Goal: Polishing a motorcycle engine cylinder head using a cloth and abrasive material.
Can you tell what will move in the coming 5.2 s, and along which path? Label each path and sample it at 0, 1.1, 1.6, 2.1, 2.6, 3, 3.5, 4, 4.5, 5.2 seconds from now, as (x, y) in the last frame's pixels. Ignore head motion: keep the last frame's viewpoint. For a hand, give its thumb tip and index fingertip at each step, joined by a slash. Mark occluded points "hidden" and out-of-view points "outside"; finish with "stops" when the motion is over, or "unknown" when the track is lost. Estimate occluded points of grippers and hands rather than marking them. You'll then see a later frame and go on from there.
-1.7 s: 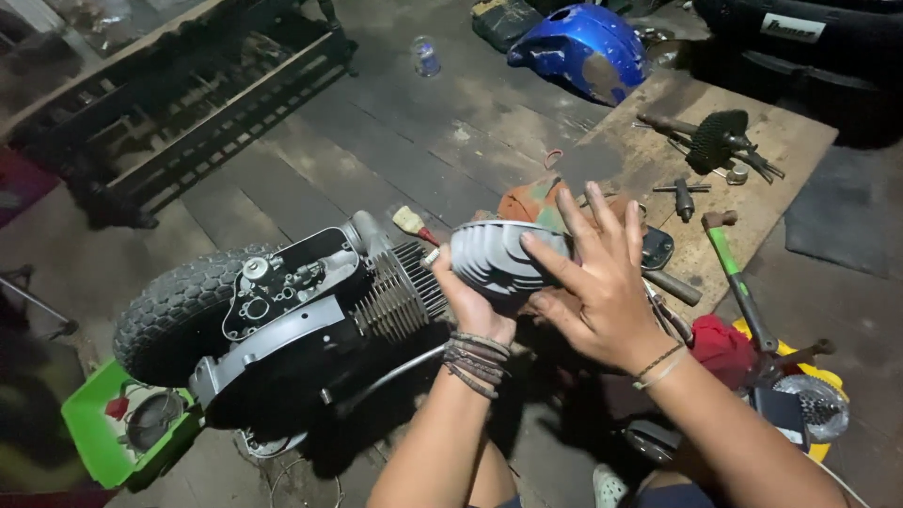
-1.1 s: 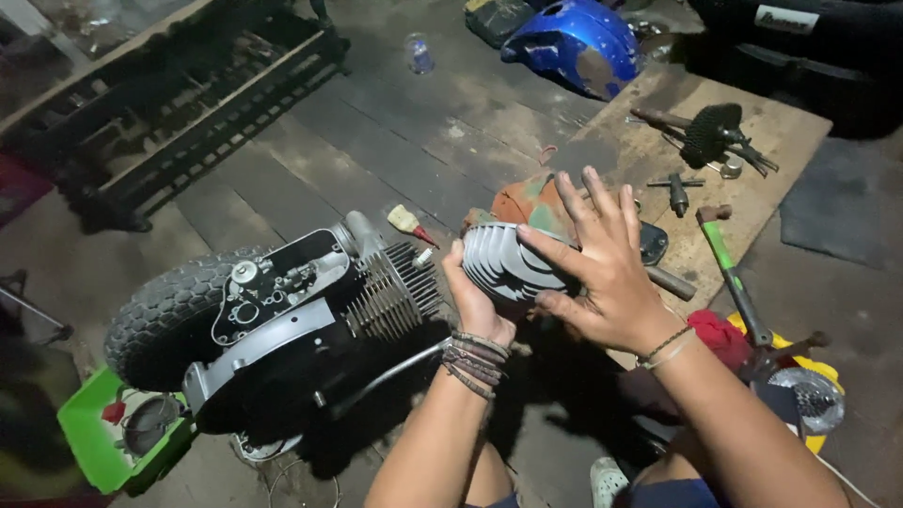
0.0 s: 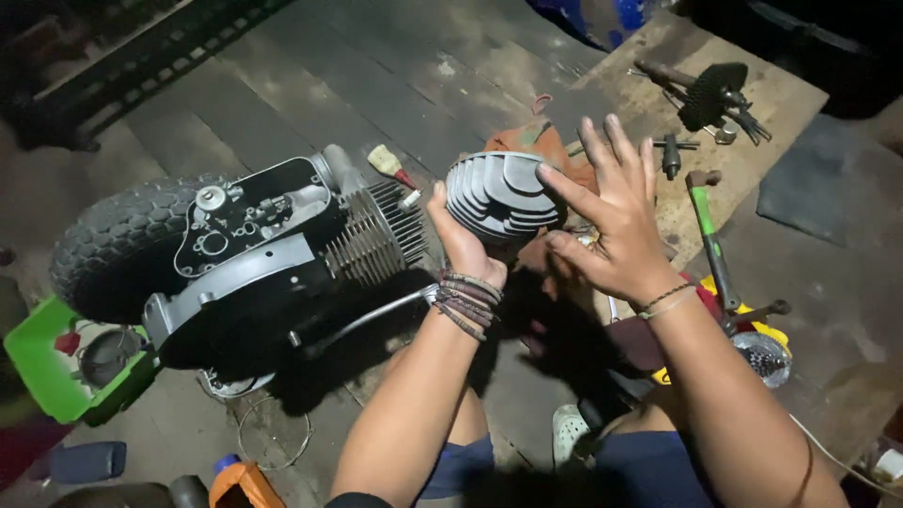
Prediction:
silver finned cylinder head: (504, 196) (519, 194) (500, 194) (513, 185) (510, 192) (510, 191) (499, 184) (496, 186) (484, 184) (488, 174)
left hand: (435, 188)/(478, 168) (452, 187)/(488, 172) (440, 189)/(483, 170) (441, 187)/(483, 171) (446, 179)/(492, 163) (440, 172)/(492, 153) (432, 182)/(475, 160) (425, 185)/(465, 165) (414, 186)/(457, 156) (419, 177)/(457, 160)
right hand: (544, 235)/(537, 170) (528, 228)/(530, 154) (486, 275)/(518, 172) (493, 235)/(531, 151) (514, 250)/(503, 194) (579, 232)/(558, 191) (531, 237)/(556, 151) (528, 233)/(553, 160) (517, 252)/(536, 171) (601, 188)/(625, 111)

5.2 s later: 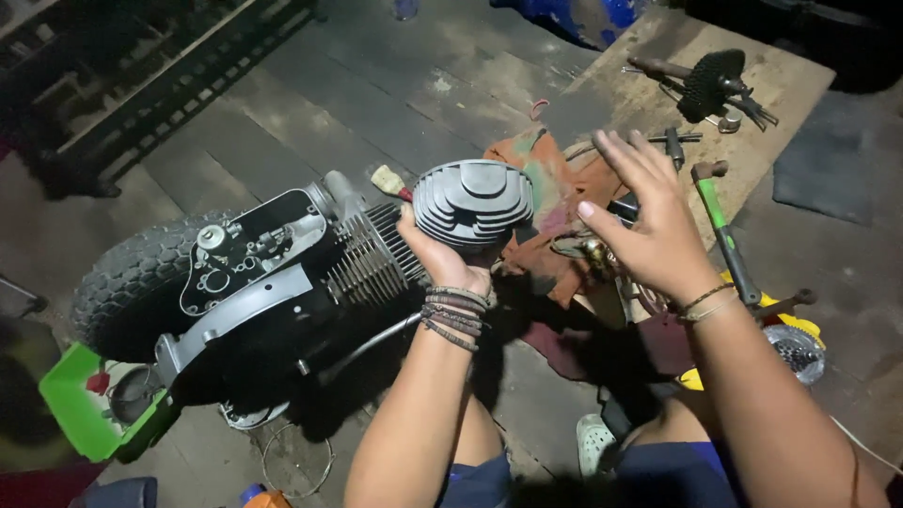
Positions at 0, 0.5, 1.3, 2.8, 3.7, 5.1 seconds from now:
silver finned cylinder head: (473, 203) (490, 215) (484, 206) (595, 216) (458, 208) (483, 209)
orange and green cloth: (553, 200) (553, 200) (553, 200) (553, 200) (557, 212) (591, 221)
small amber bottle with white cap: (597, 254) (597, 254) (597, 254) (699, 240) (676, 261) (676, 261)
left hand: (406, 212)/(442, 192) (420, 202)/(455, 189) (411, 194)/(449, 185) (535, 191)/(566, 200) (391, 210)/(435, 190) (408, 200)/(459, 186)
right hand: (577, 211)/(592, 136) (508, 272)/(501, 195) (613, 224)/(624, 184) (664, 249)/(694, 226) (575, 236)/(583, 230) (705, 157)/(651, 184)

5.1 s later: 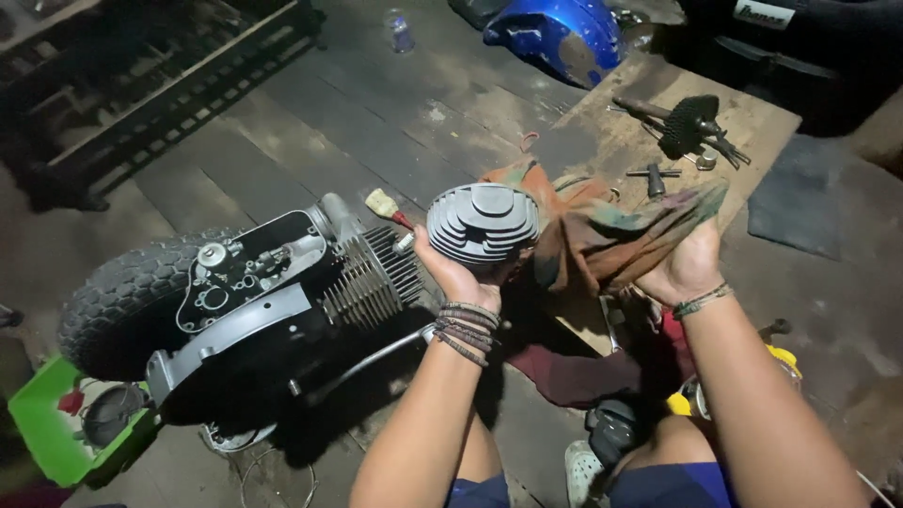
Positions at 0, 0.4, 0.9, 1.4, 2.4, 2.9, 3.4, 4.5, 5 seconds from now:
silver finned cylinder head: (483, 224) (496, 230) (513, 247) (536, 251) (507, 240) (507, 240) (511, 247) (517, 251) (507, 247)
orange and green cloth: (607, 230) (608, 224) (577, 212) (594, 189) (617, 177) (605, 172) (573, 177) (556, 174) (557, 170)
left hand: (410, 213)/(458, 202) (419, 210)/(475, 200) (436, 216)/(501, 208) (480, 217)/(517, 214) (475, 223)/(496, 221) (472, 221)/(496, 221) (490, 225)/(512, 224) (498, 230)/(502, 229) (488, 225)/(485, 222)
right hand: (695, 180)/(645, 204) (680, 220)/(615, 187) (565, 294)/(560, 230) (570, 276)/(592, 212) (528, 280)/(533, 216) (536, 287)/(538, 224) (537, 261)/(537, 200) (538, 245)/(536, 191) (549, 262)/(541, 205)

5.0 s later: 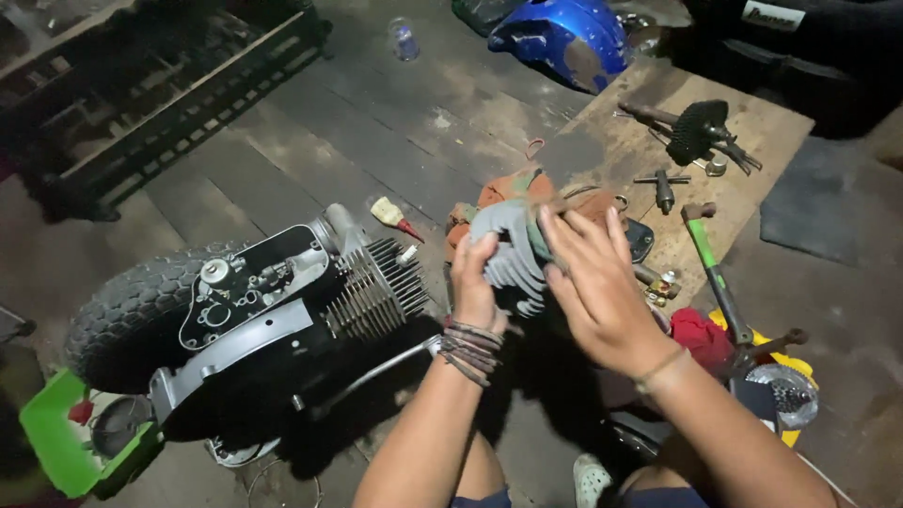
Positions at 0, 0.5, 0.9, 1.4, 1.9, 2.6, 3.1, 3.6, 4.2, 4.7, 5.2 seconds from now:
silver finned cylinder head: (506, 254) (500, 257) (502, 254) (511, 260) (502, 255) (477, 250) (500, 249) (488, 247) (495, 254) (482, 244) (511, 258)
orange and green cloth: (535, 202) (539, 206) (542, 201) (531, 201) (536, 198) (587, 240) (549, 214) (548, 209) (539, 201) (546, 209) (533, 197)
left hand: (486, 232)/(484, 229) (470, 232)/(480, 227) (478, 235)/(480, 236) (494, 239)/(490, 237) (483, 237)/(472, 231) (437, 240)/(473, 214) (468, 233)/(482, 222) (456, 231)/(477, 225) (469, 240)/(471, 242) (456, 233)/(458, 240) (491, 238)/(485, 235)
right hand: (547, 270)/(538, 213) (538, 282)/(527, 229) (542, 275)/(529, 222) (537, 252)/(527, 199) (545, 267)/(532, 210) (684, 205)/(633, 197) (566, 282)/(548, 231) (536, 268)/(520, 220) (536, 261)/(518, 211) (539, 272)/(521, 221) (549, 252)/(534, 202)

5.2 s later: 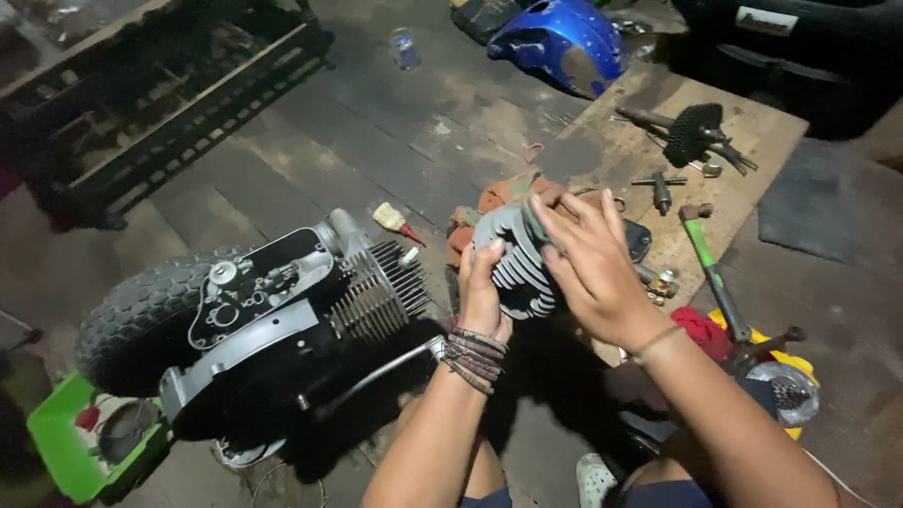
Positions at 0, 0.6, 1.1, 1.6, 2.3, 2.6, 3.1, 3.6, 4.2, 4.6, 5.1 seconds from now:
silver finned cylinder head: (512, 260) (503, 251) (505, 253) (514, 262) (476, 246) (501, 251) (495, 250) (499, 248) (516, 259) (533, 266) (530, 269)
orange and green cloth: (533, 199) (540, 203) (535, 199) (529, 204) (581, 240) (594, 232) (585, 237) (582, 250) (566, 227) (566, 216) (568, 219)
left hand: (492, 240)/(486, 238) (481, 237)/(474, 234) (482, 238)/(477, 242) (498, 242)/(483, 242) (436, 232)/(458, 222) (462, 236)/(466, 235) (458, 233)/(460, 237) (464, 229)/(463, 236) (485, 239)/(490, 217) (505, 247)/(511, 219) (507, 245)/(512, 222)
right hand: (549, 252)/(534, 203) (552, 266)/(537, 217) (544, 253)/(528, 208) (550, 253)/(535, 208) (652, 216)/(607, 182) (675, 208)/(631, 169) (674, 203)/(633, 193) (641, 277)/(639, 261) (567, 280)/(568, 243) (554, 251)/(564, 215) (556, 278)/(559, 225)

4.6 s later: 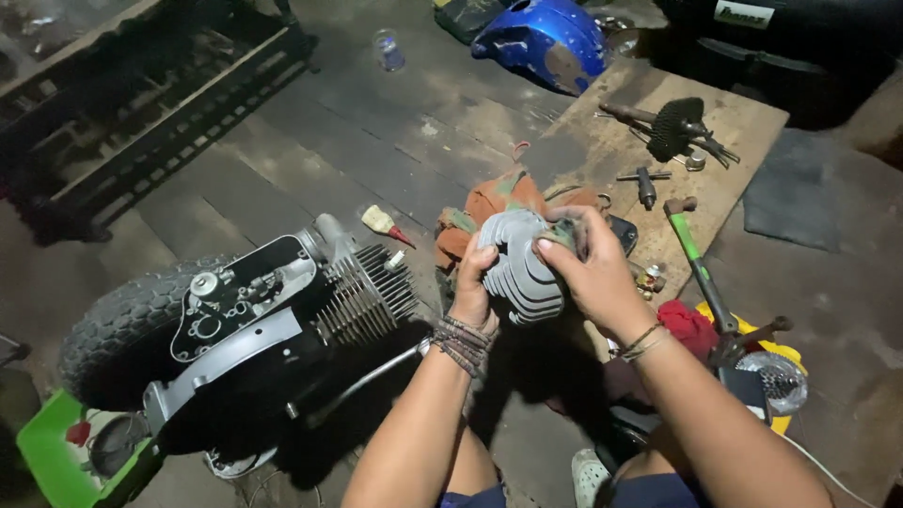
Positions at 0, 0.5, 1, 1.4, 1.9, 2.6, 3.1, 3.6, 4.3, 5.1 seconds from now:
left hand: (491, 246)/(497, 219) (493, 244)/(498, 221) (486, 234)/(501, 227) (474, 225)/(507, 229) (466, 225)/(502, 224) (476, 217)/(506, 225) stops
right hand: (538, 250)/(548, 214) (540, 276)/(543, 224) (530, 271)/(536, 228) (524, 279)/(533, 237) (526, 254)/(535, 229) (527, 282)/(538, 233) (514, 271)/(532, 231) (511, 274)/(533, 230) (508, 273)/(535, 232) (512, 265)/(537, 230)

